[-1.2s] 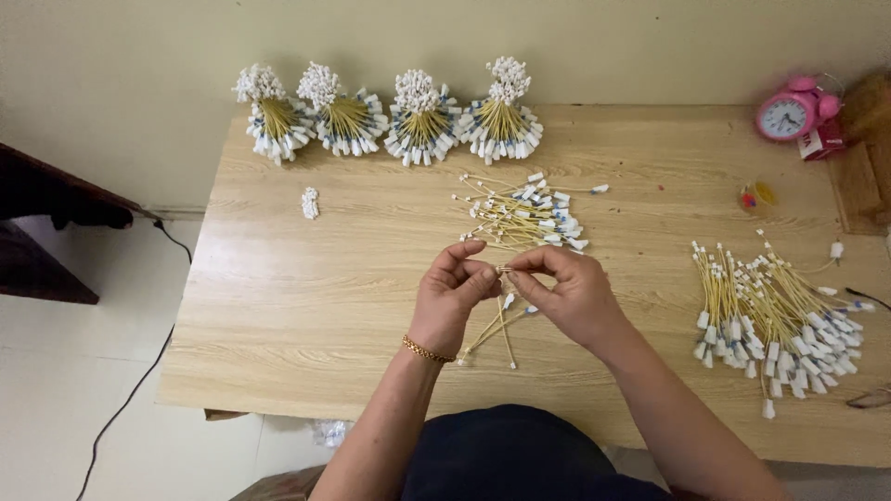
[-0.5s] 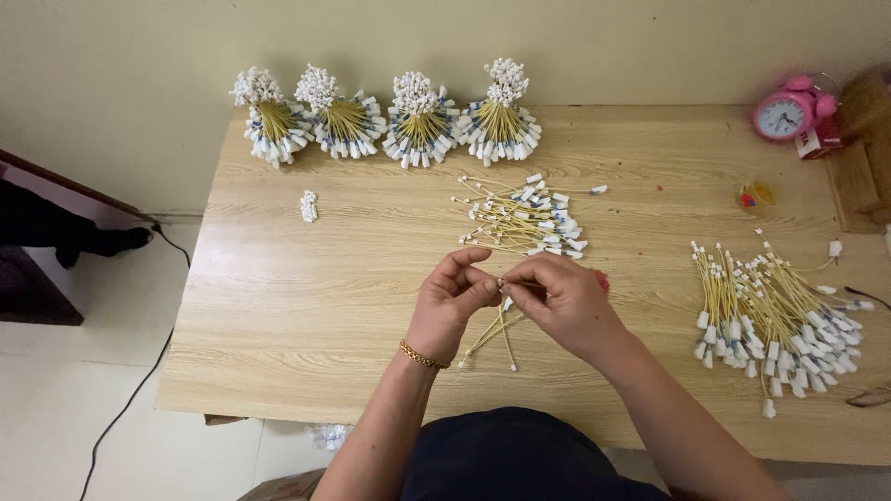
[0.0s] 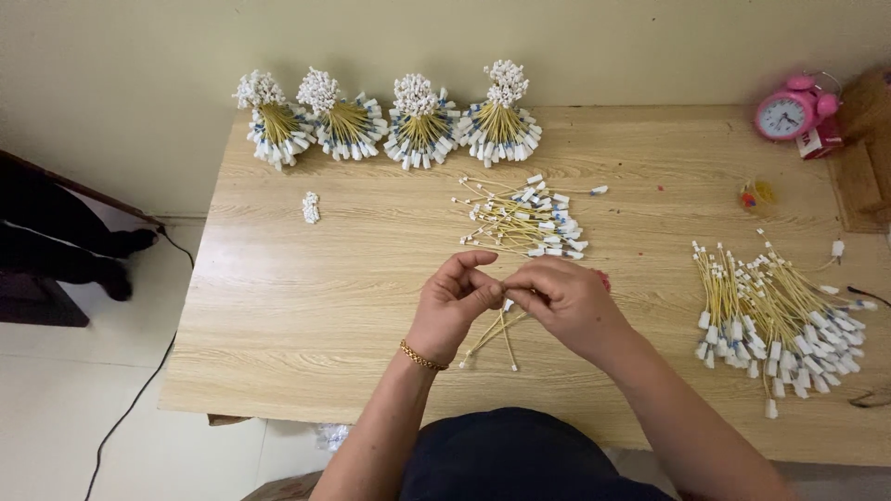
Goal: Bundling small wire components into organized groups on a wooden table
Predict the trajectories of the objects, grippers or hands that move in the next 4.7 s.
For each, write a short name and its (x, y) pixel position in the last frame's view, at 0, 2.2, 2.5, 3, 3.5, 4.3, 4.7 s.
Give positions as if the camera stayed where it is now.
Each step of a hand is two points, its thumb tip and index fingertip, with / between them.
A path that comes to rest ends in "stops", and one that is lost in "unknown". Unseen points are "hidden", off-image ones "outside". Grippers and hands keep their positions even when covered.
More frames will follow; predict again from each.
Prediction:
yellow wire with white connectors: (486, 334) (486, 334) (486, 334) (486, 334) (486, 334) (495, 317) (493, 325)
left hand: (502, 288)/(492, 257) (310, 181)/(304, 148) (287, 247)/(282, 228) (325, 256)/(318, 240) (412, 260)/(403, 244) (485, 348)/(472, 335) (472, 348)/(466, 343)
right hand: (508, 290)/(504, 290) outside (798, 120)/(753, 112) unknown

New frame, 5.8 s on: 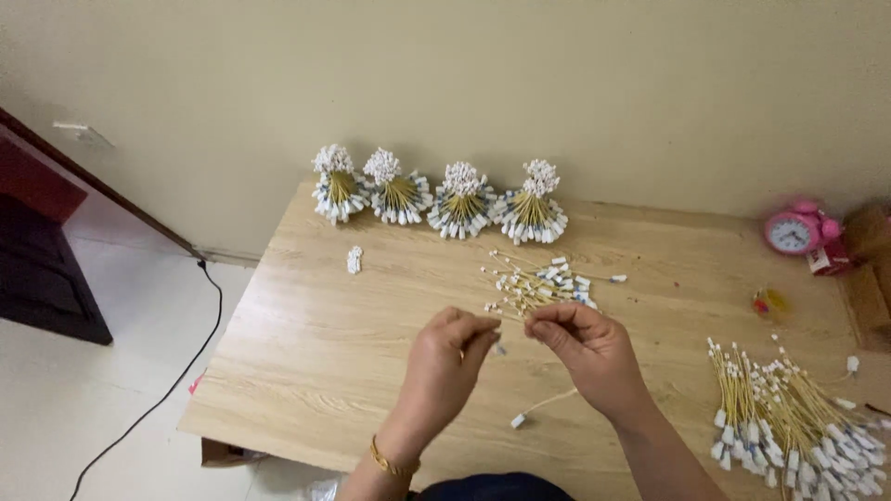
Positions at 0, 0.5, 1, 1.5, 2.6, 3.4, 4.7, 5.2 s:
yellow wire with white connectors: (498, 334) (506, 318) (525, 328) (527, 337) (566, 326) hidden hidden hidden
yellow wire with white connectors: hidden hidden hidden hidden (516, 341) (498, 390) (520, 346) (516, 329)
left hand: (496, 334)/(500, 324) (501, 324)/(500, 305) (517, 330)/(514, 305) (518, 335)/(515, 308) (481, 356)/(482, 333) (496, 373)/(490, 360) (506, 322)/(505, 314) (507, 330)/(509, 320)
right hand: (539, 329)/(531, 318) (519, 325)/(515, 317) (527, 329)/(525, 321) (535, 344)/(529, 334) (597, 336)/(593, 330) (608, 392)/(612, 394) (551, 349)/(551, 342) (529, 339)/(529, 332)

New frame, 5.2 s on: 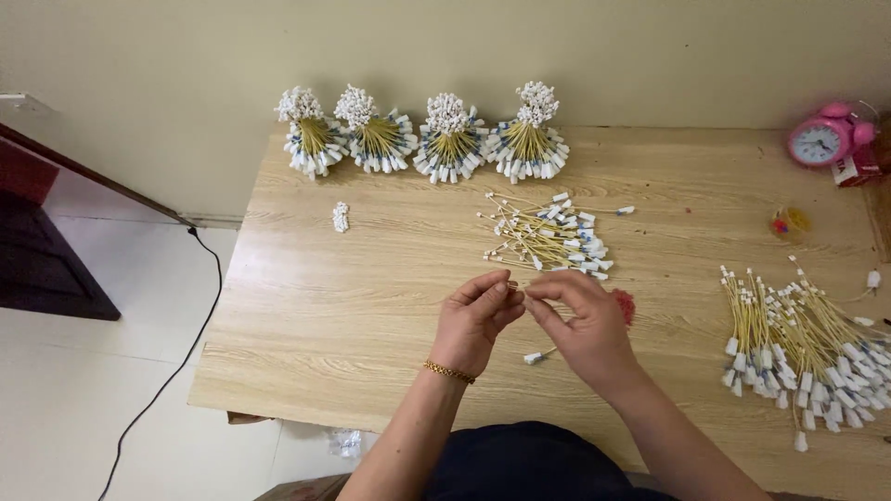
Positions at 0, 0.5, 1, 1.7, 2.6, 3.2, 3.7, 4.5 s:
yellow wire with white connectors: (514, 288) (514, 294) (519, 303) (517, 301) (521, 308) (540, 262) hidden hidden
yellow wire with white connectors: (548, 351) (548, 351) (548, 351) (548, 351) (548, 351) (548, 351) (563, 326) (499, 361)
left hand: (504, 287)/(507, 276) (511, 297)/(510, 278) (513, 303)/(512, 282) (510, 303)/(509, 281) (513, 308)/(511, 283) (500, 319)/(499, 306) (525, 355)/(515, 348) (467, 339)/(465, 322)
right hand: (528, 300)/(528, 293) (520, 298)/(517, 289) (525, 306)/(523, 297) (528, 308)/(530, 298) (529, 314)/(524, 302) (532, 268)/(525, 260) (618, 330)/(624, 327) (611, 333)/(619, 333)

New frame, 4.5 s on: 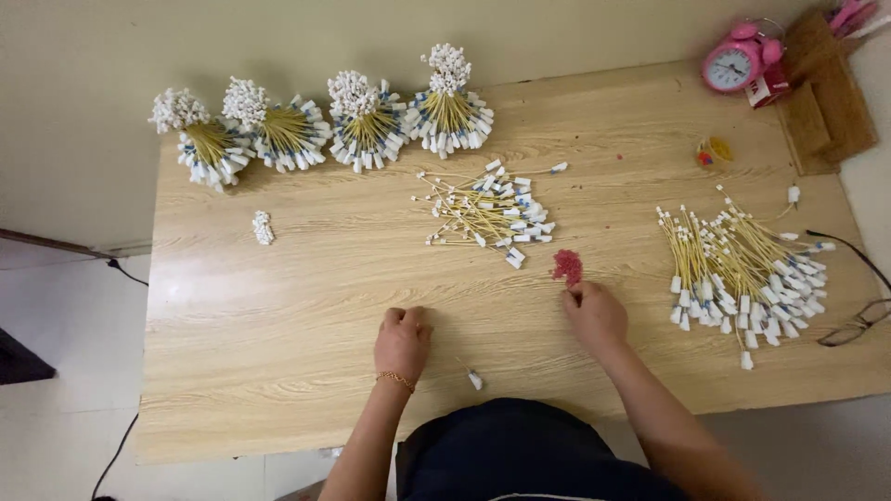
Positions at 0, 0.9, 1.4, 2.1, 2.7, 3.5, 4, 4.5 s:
yellow wire with white connectors: (452, 360) (443, 364) (382, 384) outside hidden hidden hidden hidden
left hand: (426, 329)/(421, 312) (411, 324)/(412, 322) (425, 310)/(422, 304) (438, 290)/(430, 281) (445, 302)/(434, 285) (451, 317)/(439, 287) (458, 324)/(453, 294) (455, 307)/(446, 278)
right hand: (565, 295)/(573, 293) (531, 298)/(523, 293) (512, 293)/(507, 287) (468, 306)/(467, 292) (460, 317)/(458, 311) (457, 328)/(460, 323) (462, 333)/(461, 327) (467, 320)/(464, 311)

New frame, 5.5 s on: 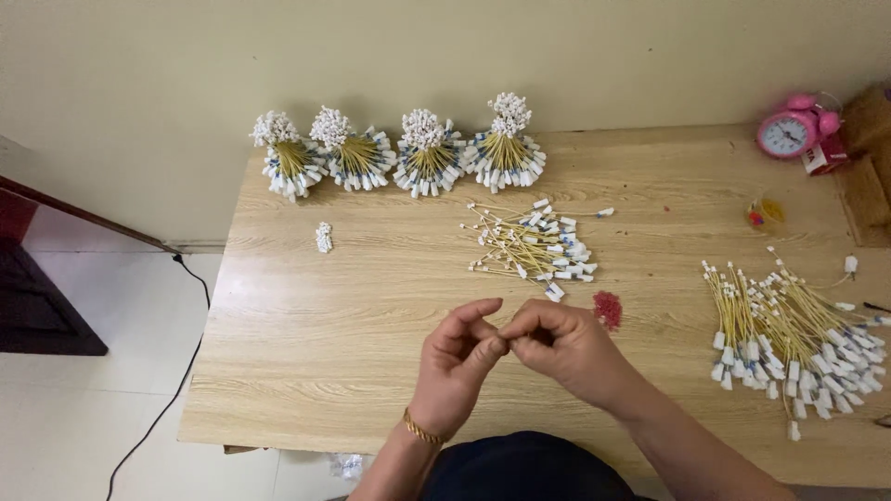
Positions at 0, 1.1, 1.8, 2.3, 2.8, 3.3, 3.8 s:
loose pile of yellow wires: (533, 244) (531, 237) (620, 209) (652, 193) stops
small bunch of yellow wires: (734, 328) (734, 328) (734, 328) (734, 328) (721, 322) (718, 321) (713, 323)
left hand: (503, 341)/(496, 303) (464, 353)/(433, 316) (465, 355)/(433, 314) (462, 353)/(431, 313) stops
right hand: (512, 341)/(505, 339) (516, 264)/(507, 216) (608, 215)/(591, 192) (733, 248)/(734, 227) (708, 331)/(794, 309) (697, 325)/(766, 304) (698, 330)/(736, 332)

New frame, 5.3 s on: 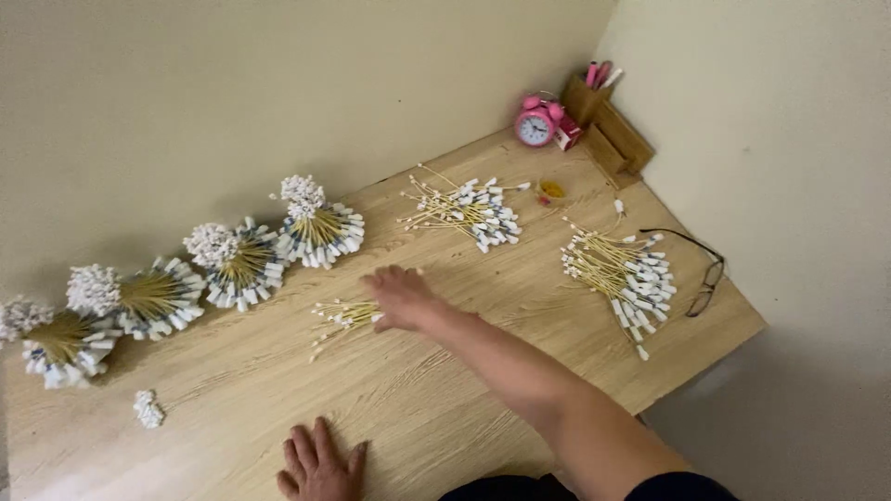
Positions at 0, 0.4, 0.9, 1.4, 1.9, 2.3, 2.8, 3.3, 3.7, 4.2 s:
large bunch of yellow wires: (622, 273) (620, 266) (623, 264) (622, 282) (410, 281) (377, 297) stops
yellow wire with white connectors: hidden hidden hidden hidden hidden hidden hidden hidden (356, 346) (383, 399)
left hand: (367, 442)/(317, 418) (368, 441)/(319, 418) (370, 441)/(320, 417) (371, 439)/(325, 418) (370, 440)/(325, 417) (368, 439)/(323, 417) (347, 402)/(336, 380) (353, 332)/(355, 331) (338, 359)/(333, 357) (356, 428)/(355, 422)
right hand: (383, 328)/(370, 279) (603, 313)/(598, 237) (604, 289)/(599, 223) (597, 273)/(597, 261) (361, 286)/(380, 314) (351, 342)/(309, 301) (499, 365)/(498, 348) (497, 347)/(498, 334) (484, 353)/(476, 341) (468, 349)/(463, 342)

